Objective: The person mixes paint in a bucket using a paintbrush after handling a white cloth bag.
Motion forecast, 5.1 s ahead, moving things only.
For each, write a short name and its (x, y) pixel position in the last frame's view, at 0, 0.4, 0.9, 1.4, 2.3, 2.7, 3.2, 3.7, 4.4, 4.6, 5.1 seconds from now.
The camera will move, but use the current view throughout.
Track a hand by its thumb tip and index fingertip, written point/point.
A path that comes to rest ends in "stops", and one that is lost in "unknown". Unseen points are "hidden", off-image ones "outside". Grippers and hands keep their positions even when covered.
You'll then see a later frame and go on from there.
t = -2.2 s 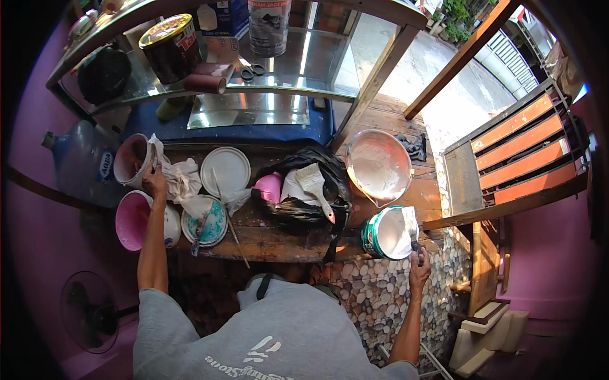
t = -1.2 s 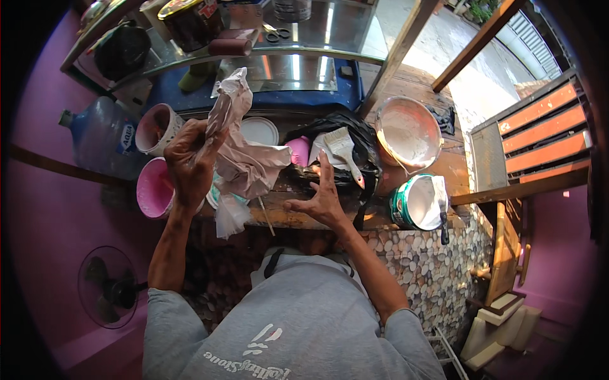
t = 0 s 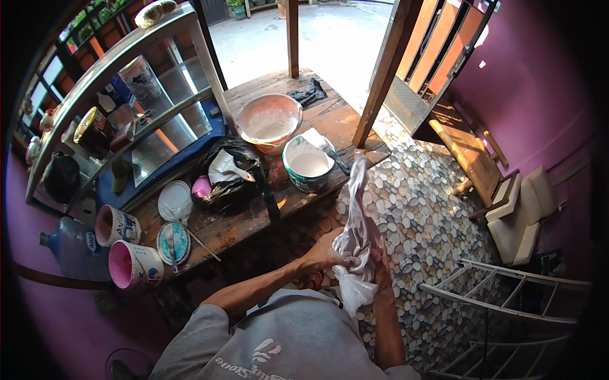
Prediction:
white knotted plastic bag: (354, 237) (373, 247) (357, 224) (346, 201) (351, 175) (347, 179) (349, 185) (350, 186) (337, 175) (339, 177) (349, 186)
left hand: (355, 263)/(354, 234) (371, 263)/(374, 251) (360, 226)/(368, 223) (344, 199)/(356, 206) (361, 182)/(366, 184) (358, 182)/(373, 193) (361, 192)/(365, 204) (365, 192)/(376, 198) (351, 179)/(365, 186) (343, 173)/(361, 181) (343, 176)/(364, 187)
right hand: (372, 250)/(371, 235) (388, 263)/(398, 239) (364, 231)/(368, 215) (362, 219)/(370, 204) (350, 157)/(352, 172) (348, 174)/(345, 172) (333, 174)/(340, 176) (343, 183)/(342, 181) (333, 157)/(322, 166) (333, 161)/(324, 174) (339, 176)/(334, 183)

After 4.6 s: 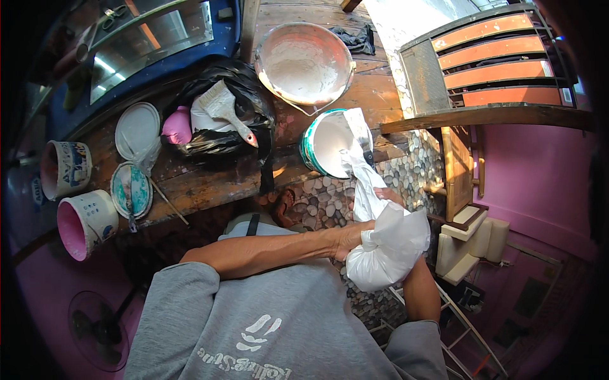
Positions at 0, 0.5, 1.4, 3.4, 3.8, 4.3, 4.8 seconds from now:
left hand: (393, 228)/(403, 241) (386, 221)/(399, 242) (397, 242)/(406, 251) (399, 228)/(403, 240) stops
right hand: (380, 189)/(358, 189) (369, 192)/(359, 194) (361, 190)/(355, 179) (368, 169)/(364, 161) (368, 155)/(362, 160) (362, 161)/(365, 164) (366, 162)/(367, 156)

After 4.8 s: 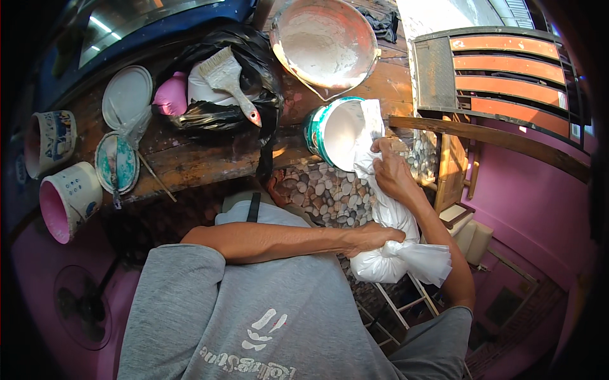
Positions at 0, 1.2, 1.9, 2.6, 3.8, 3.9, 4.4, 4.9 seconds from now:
right hand: (378, 159)/(378, 153) (383, 156)/(376, 145) (367, 168)/(378, 154) (373, 157)/(371, 147) (381, 157)/(381, 149) (381, 155)/(380, 150) (378, 151)/(370, 150) (375, 151)/(371, 145)

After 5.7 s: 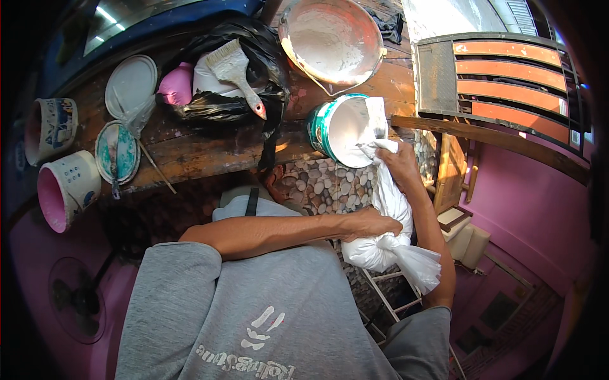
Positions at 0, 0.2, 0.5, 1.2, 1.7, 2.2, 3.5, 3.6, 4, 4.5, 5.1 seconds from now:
left hand: (398, 232)/(387, 239) (398, 230)/(388, 238) (395, 230)/(387, 238) (404, 237)/(391, 242) (393, 231)/(386, 235) (396, 234)/(379, 239) (393, 229)/(375, 233) (393, 229)/(375, 233) (395, 230)/(376, 235) (392, 229)/(375, 234) (392, 235)/(371, 236)
right hand: (379, 153)/(377, 151) (377, 149)/(377, 146) (381, 149)/(384, 146) (378, 174)/(389, 143) (381, 160)/(385, 148) (371, 161)/(385, 159) (375, 149)/(375, 143) (376, 149)/(375, 143) (378, 148)/(377, 144) (378, 150)/(377, 145) (376, 150)/(380, 150)

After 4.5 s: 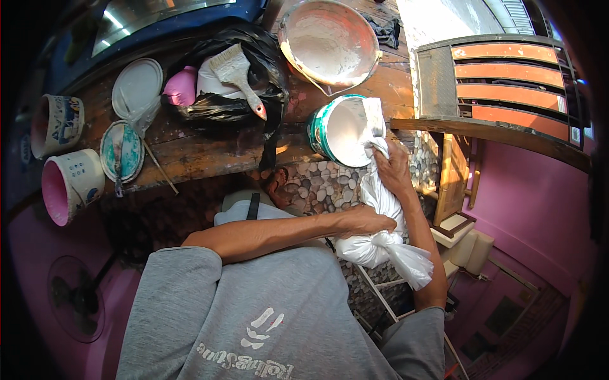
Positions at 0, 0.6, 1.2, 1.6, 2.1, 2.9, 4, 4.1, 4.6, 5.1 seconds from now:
white knotted plastic bag: (382, 201) (380, 203) (379, 203) (379, 200) (380, 198) (379, 199) (360, 194) (359, 192) (278, 179) (202, 163)
left hand: (392, 227)/(375, 233) (391, 233)/(370, 236) (390, 229)/(370, 234) (393, 227)/(371, 231) (392, 224)/(371, 228) (391, 223)/(372, 230) (353, 222)/(347, 198) (347, 220)/(343, 191) (286, 194)/(272, 173) (214, 167)/(196, 146)
right hand: (376, 150)/(375, 144) (374, 149)/(379, 150) (370, 149)/(377, 148) (373, 144)/(379, 149) (375, 146)/(381, 147) (375, 145)/(381, 144) (382, 168)/(394, 158) (381, 173)/(393, 164) (289, 181)/(297, 170) (189, 159)/(194, 147)

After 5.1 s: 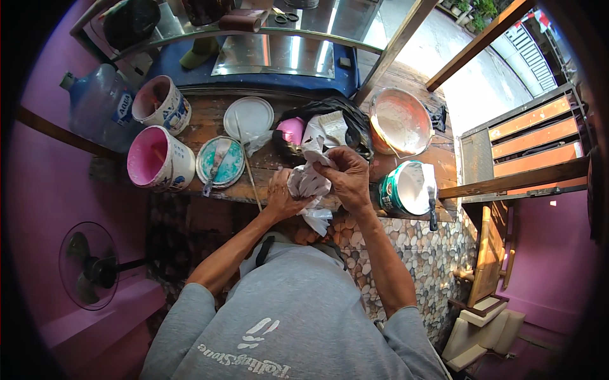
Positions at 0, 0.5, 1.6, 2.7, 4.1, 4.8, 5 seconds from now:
white knotted plastic bag: (309, 181) (321, 157) (415, 234) (421, 227) (423, 233) (417, 236) (416, 237)
left hand: (309, 194)/(298, 174) (331, 188)/(333, 164) (409, 247)/(409, 253) (425, 242)/(426, 251) (438, 219)/(433, 224) (432, 217)/(428, 219) (433, 215)/(430, 217)
right hand: (315, 166)/(320, 159) (319, 94)/(330, 80) (443, 208)/(444, 201) (421, 222)/(410, 219) (421, 229)/(417, 229) (418, 231)/(409, 233) (417, 234)/(407, 237)

